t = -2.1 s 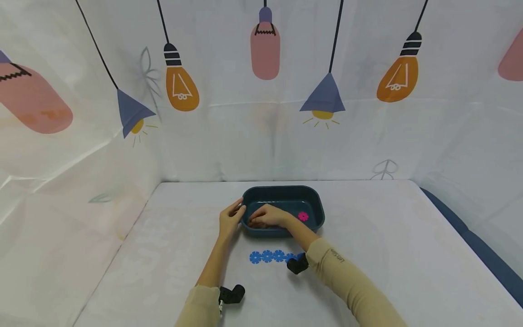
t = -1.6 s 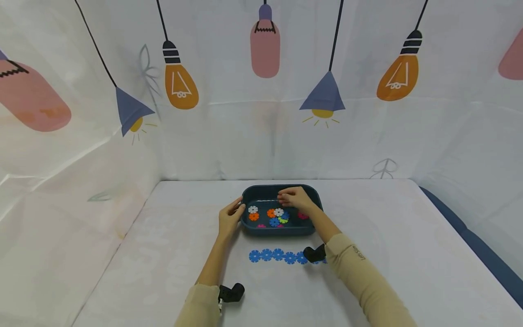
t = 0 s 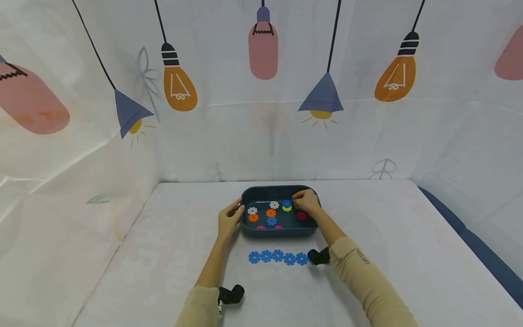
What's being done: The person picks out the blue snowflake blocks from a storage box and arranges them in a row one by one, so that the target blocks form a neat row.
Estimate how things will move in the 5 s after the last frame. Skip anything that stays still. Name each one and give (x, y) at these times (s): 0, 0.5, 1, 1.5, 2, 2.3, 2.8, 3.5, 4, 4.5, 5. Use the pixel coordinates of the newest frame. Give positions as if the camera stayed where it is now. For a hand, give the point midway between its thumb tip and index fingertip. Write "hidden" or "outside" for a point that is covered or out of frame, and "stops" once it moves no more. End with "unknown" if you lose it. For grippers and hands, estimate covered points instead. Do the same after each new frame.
blue snowflake block: (287, 203) (285, 204) (283, 204) (275, 206) (261, 205) (251, 206) (246, 205) (248, 207) (280, 199) (330, 215) (354, 234)
white snowflake block: (274, 204) (274, 204) (274, 204) (271, 205) hidden hidden hidden hidden (248, 211) stops
white snowflake block: (253, 211) (253, 211) (253, 211) (253, 211) (253, 211) (251, 214) (249, 217) (254, 222) stops
orange snowflake block: (270, 213) (270, 213) (270, 213) (270, 213) (264, 214) (263, 217) (260, 217) (263, 216) stops
lime green snowflake block: (287, 208) (286, 208) (284, 209) (278, 213) (274, 214) hidden hidden hidden (274, 212) stops
right hand: (295, 202) (289, 203) (289, 203) (281, 207) (267, 203) (257, 205) (246, 204) (248, 204) (285, 198) (337, 213) (363, 234)

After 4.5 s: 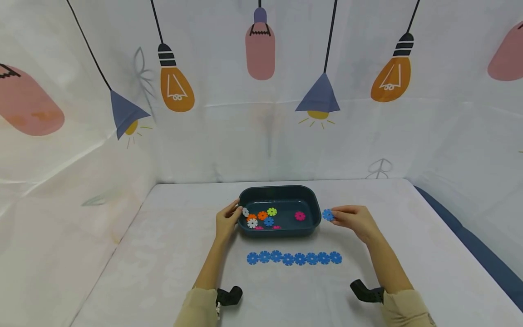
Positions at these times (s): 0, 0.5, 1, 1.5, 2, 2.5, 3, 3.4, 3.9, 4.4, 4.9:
blue snowflake block: (328, 214) (351, 233) (356, 250) (351, 252) (349, 254) stops
right hand: (335, 213) (360, 233) (364, 249) (359, 252) (357, 255) (356, 254) (355, 254) (354, 254) (346, 236) (295, 211) (274, 217)

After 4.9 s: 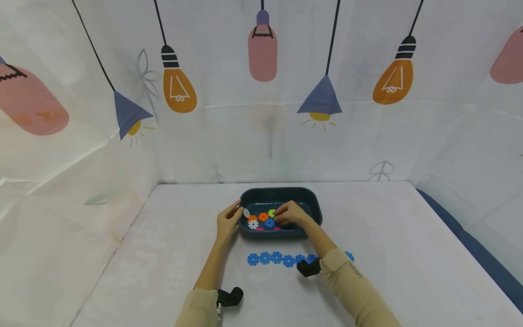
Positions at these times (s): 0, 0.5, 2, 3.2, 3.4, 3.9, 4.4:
blue snowflake block: (270, 223) (260, 227) (276, 210) (364, 240) (368, 249) (366, 253) (362, 255)
right hand: (275, 218) (263, 224) (280, 208) (373, 241) (377, 248) (374, 252) (368, 255)

